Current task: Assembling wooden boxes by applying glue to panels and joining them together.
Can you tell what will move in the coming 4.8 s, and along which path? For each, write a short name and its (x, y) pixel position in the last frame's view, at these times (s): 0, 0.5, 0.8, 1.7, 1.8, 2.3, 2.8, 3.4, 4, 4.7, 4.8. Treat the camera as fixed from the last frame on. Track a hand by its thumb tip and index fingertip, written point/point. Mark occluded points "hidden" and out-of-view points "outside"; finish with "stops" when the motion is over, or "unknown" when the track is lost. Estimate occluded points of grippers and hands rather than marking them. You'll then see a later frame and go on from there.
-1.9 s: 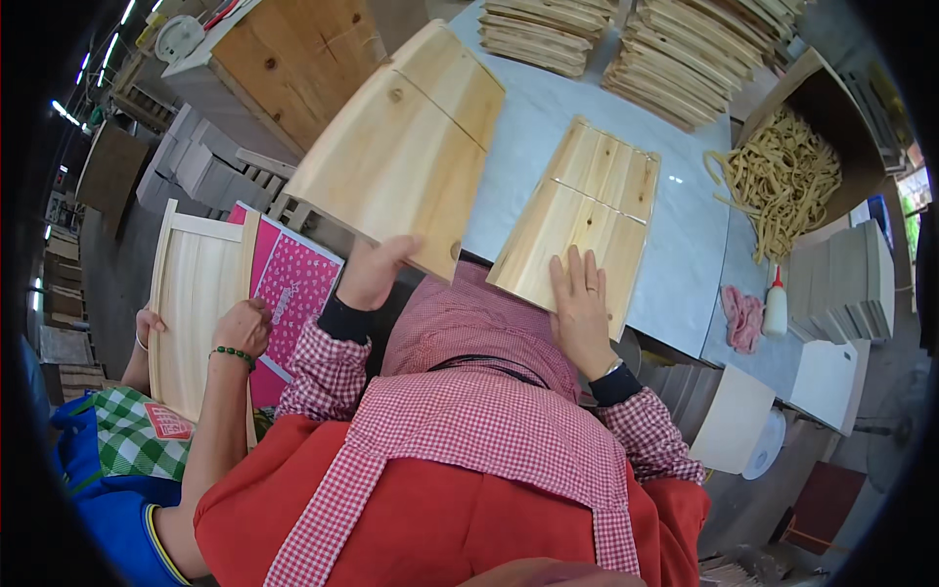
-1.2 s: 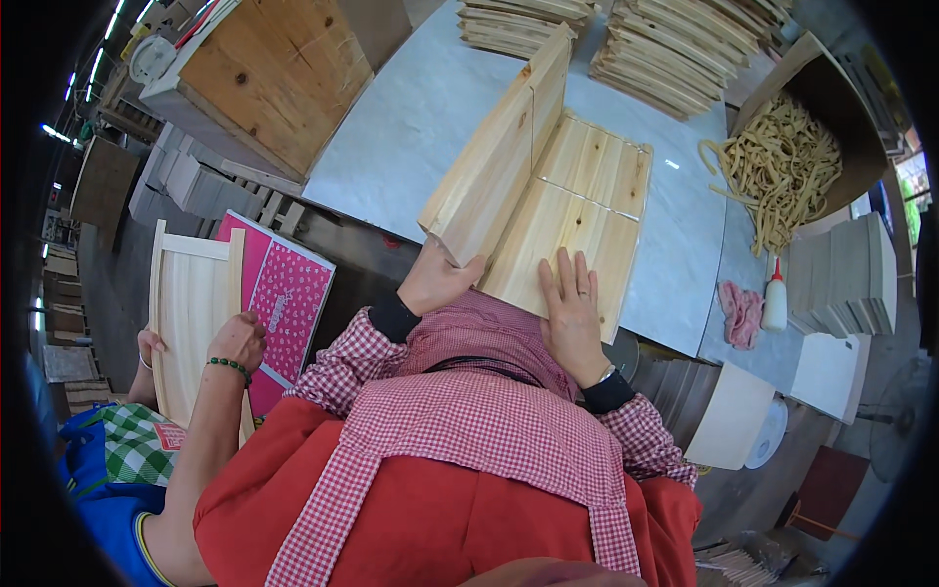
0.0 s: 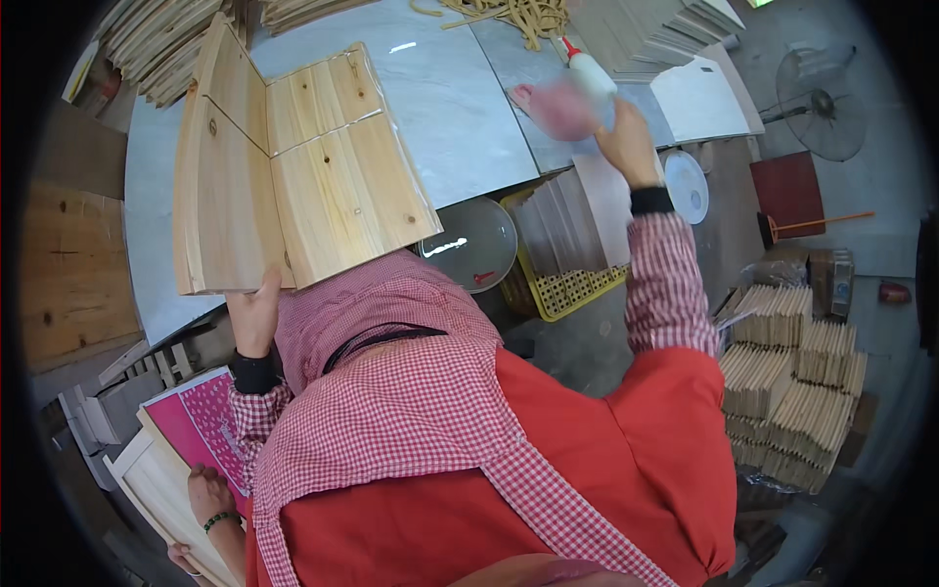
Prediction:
wooden side panel: (227, 169) (219, 167) (218, 164) (204, 184) (202, 182) (201, 180) (198, 181) (202, 187) (221, 163) (198, 167) (198, 167)
pale square board: outside outside outside outside (306, 17) (302, 32) (293, 36) (277, 40) (324, 17) (280, 39) (281, 41)
left hand: (269, 271)/(255, 252) (273, 272)/(261, 252) (278, 272)/(271, 253) (280, 271)/(267, 254) (282, 274)/(270, 256) (284, 276)/(267, 255) (283, 276)/(264, 253) (288, 272)/(262, 235) (298, 253)/(247, 190) (292, 275)/(264, 233) (291, 278)/(264, 237)
right hand: (581, 116)/(606, 113) (671, 53)/(710, 37) outside outside outside outside (315, 9)/outside (293, 24)/outside (313, 11)/outside (294, 26)/(308, 2) (294, 27)/(306, 3)

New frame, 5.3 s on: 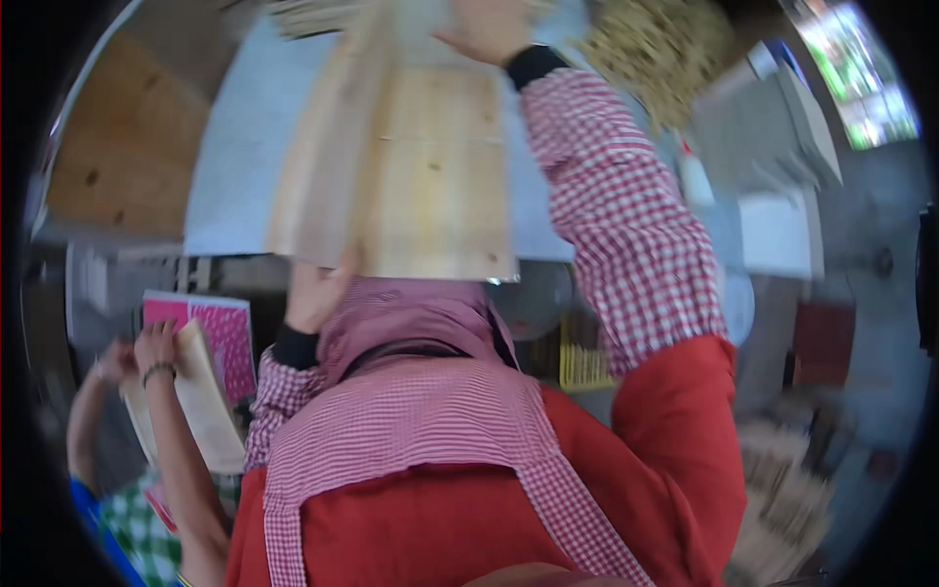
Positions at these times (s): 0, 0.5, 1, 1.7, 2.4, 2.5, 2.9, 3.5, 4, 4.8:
wooden side panel: (330, 147) (336, 143) (336, 143) (336, 143) (323, 168) (322, 171) (315, 174) (322, 140) (327, 156) (321, 143)
pale square board: (433, 32) (433, 9) stops
thin square divider board: hidden (677, 307) (676, 318) (477, 110) (418, 97) (417, 99) (407, 99) (411, 98) (416, 107) (430, 81)
left hand: (350, 262)/(338, 231) (489, 340)/(496, 327) (647, 330)/(649, 330) (358, 314)/(350, 255) (314, 197)/(315, 127) (312, 197)/(309, 124) (311, 195)/(310, 128) (316, 203)/(315, 125) (297, 224)/(302, 150) (250, 167)/(256, 122)
right hand: (438, 34)/outside (700, 292)/(720, 296) (693, 316)/(711, 315) (556, 104)/(576, 87) (482, 77)/(498, 57) (481, 76)/(498, 56) (477, 72)/(493, 52) (449, 83)/(479, 59) (427, 95)/(458, 78) unknown

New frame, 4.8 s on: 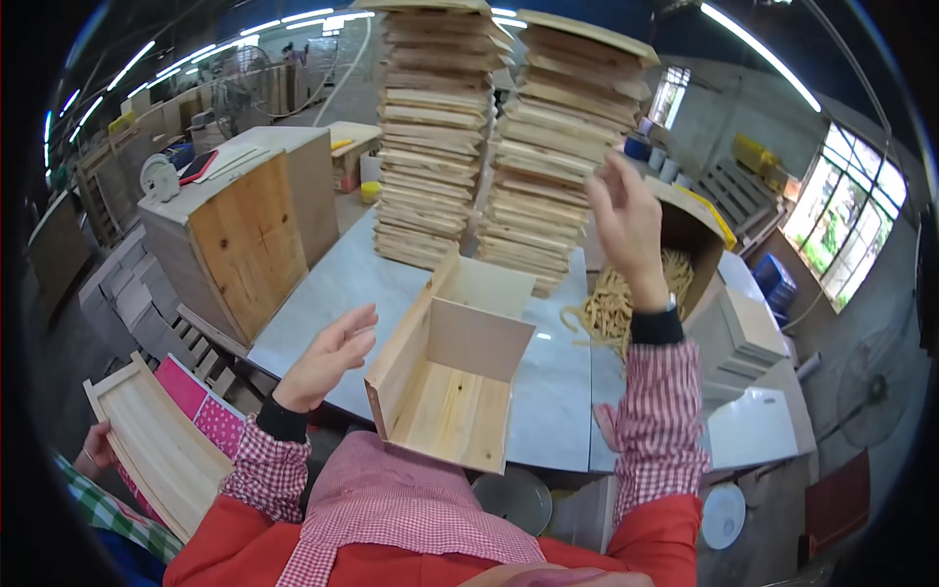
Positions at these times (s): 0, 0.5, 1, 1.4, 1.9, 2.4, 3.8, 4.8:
wooden side panel: (408, 345) (412, 338) (444, 322) (462, 322) (430, 333) (365, 370) (460, 373) (469, 371)
wooden side panel: (587, 35) (603, 41) (724, 108) (709, 146) (669, 306) (545, 410) (525, 403) (528, 407)
left hand: (366, 335)/(369, 309) (369, 360)/(384, 354) (430, 342)/(453, 337) (449, 345)/(463, 335) (429, 257)/(432, 252) (439, 265)/(444, 256) (402, 325)/(428, 339) (417, 302)/(447, 331)
right hand: (589, 185)/(604, 162) (610, 15)/(586, 40) (716, 111)/(704, 81) (752, 179)/(755, 184) (695, 394)/(712, 386) (536, 487)/(550, 474) (548, 461)/(581, 441) (551, 459)/(585, 436)

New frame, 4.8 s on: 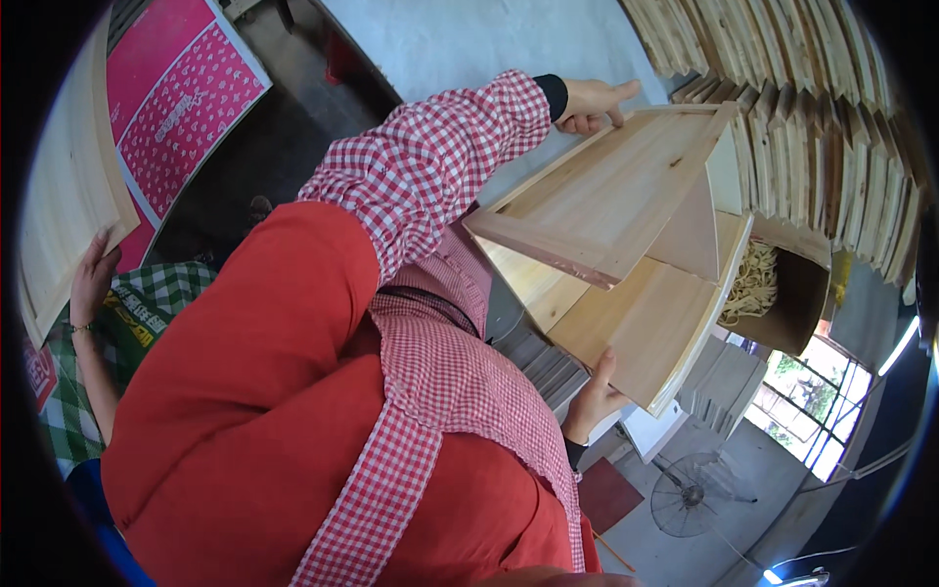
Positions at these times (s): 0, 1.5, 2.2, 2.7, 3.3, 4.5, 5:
wooden side panel: (609, 191) (581, 140) (619, 181) (644, 182) stops
wooden side panel: (653, 316) (667, 297) (669, 301) (655, 286) (655, 281) (606, 327) (606, 327)
cross-braced wooden panel: hidden hidden hidden hidden hidden (774, 304) (730, 274)
left hand: (639, 86)/(617, 127) (723, 137)/(706, 117) (720, 193)/(704, 167) (748, 169)/(736, 131) unknown
right hand: (607, 351)/(635, 350) (600, 346)/(616, 337) (605, 345)/(612, 342) (572, 336)/(583, 327) (581, 371)/(618, 359) (701, 403)/(740, 389) (686, 377)/(719, 325)

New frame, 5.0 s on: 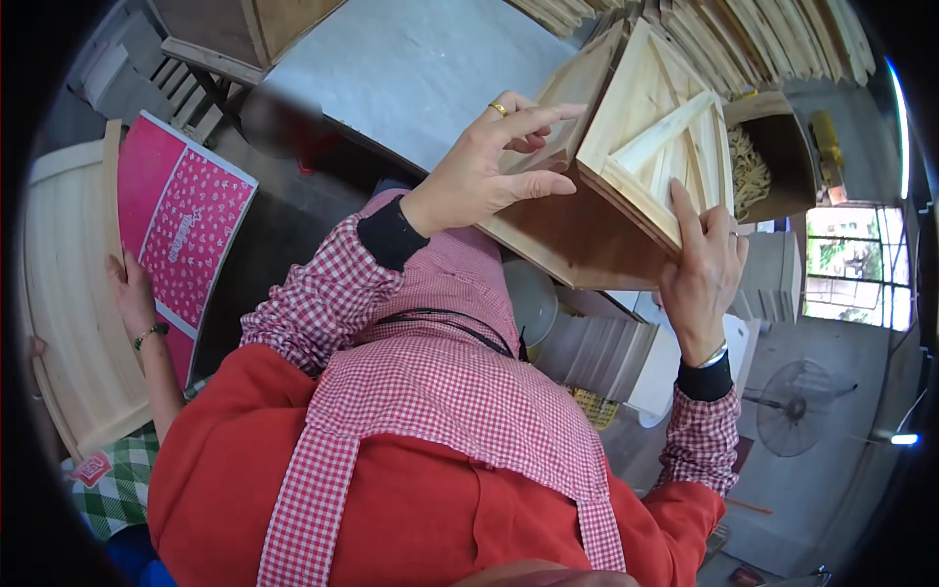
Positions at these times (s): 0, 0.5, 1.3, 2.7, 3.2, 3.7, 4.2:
cross-braced wooden panel: (653, 132) (643, 140) (653, 143) (630, 149) stops
tan rubber band: hidden hidden hidden (697, 197) (588, 349) (582, 287) (505, 239)
left hand: (566, 189)/(578, 111) (554, 167)/(574, 117) (527, 131)/(544, 95) (411, 156)/(412, 121) (576, 338)/(610, 297) (488, 245)/(468, 232) (403, 209)/(436, 190)
right hand: (690, 254)/(682, 185) (671, 245)/(663, 186) (647, 244)/(679, 208) (694, 198)/(693, 201) (582, 348)/(589, 344) (652, 350)/(654, 359) (602, 298)/(606, 303)

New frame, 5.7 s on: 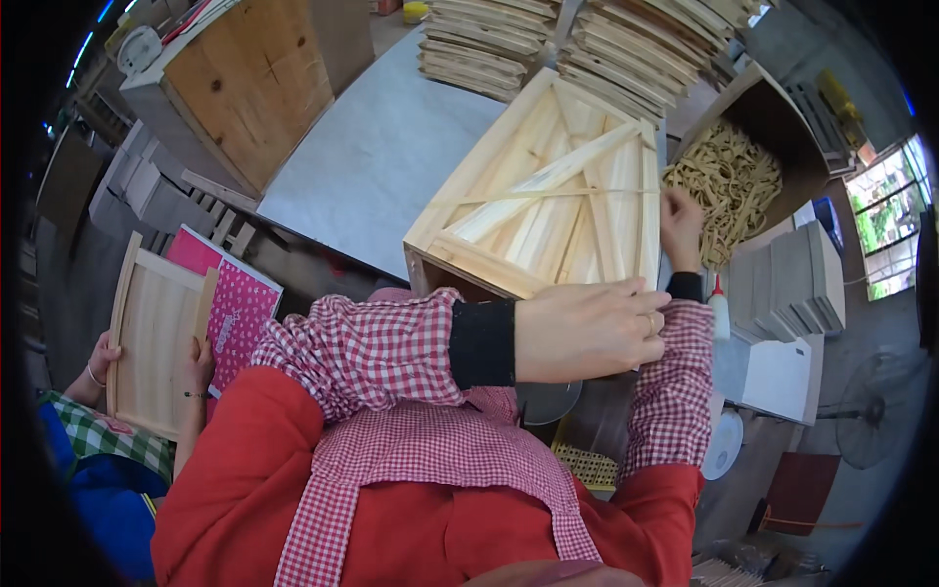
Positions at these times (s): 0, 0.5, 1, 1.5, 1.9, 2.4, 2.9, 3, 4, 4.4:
cross-braced wooden panel: (550, 191) (533, 185) (545, 210) (559, 201) (554, 199) (557, 189) stops
tan rubber band: (546, 194) (565, 206) (527, 111) (570, 175) stops
tan rubber band: hidden hidden hidden (662, 195) (649, 200) (758, 168) (644, 243) (644, 243) (547, 271) (534, 218)
left hand: (623, 350)/(637, 337) (534, 325)/(565, 289) (441, 277)/(445, 219) (390, 282)/(404, 241) (385, 278)/(392, 222) (394, 215)/(401, 129) (328, 212)/(329, 167) (321, 222)/(319, 179) (495, 331)/(496, 287) (373, 248)/(346, 231)
right hand: (651, 201)/(651, 203) (605, 207)/(604, 184) (554, 110)/(559, 105) (671, 201)/(675, 204) (659, 218)/(662, 222) (753, 155)/(756, 170) (717, 180)/(714, 179) (675, 199)/(681, 199) (566, 331)/(564, 290) (703, 333)/(705, 346)

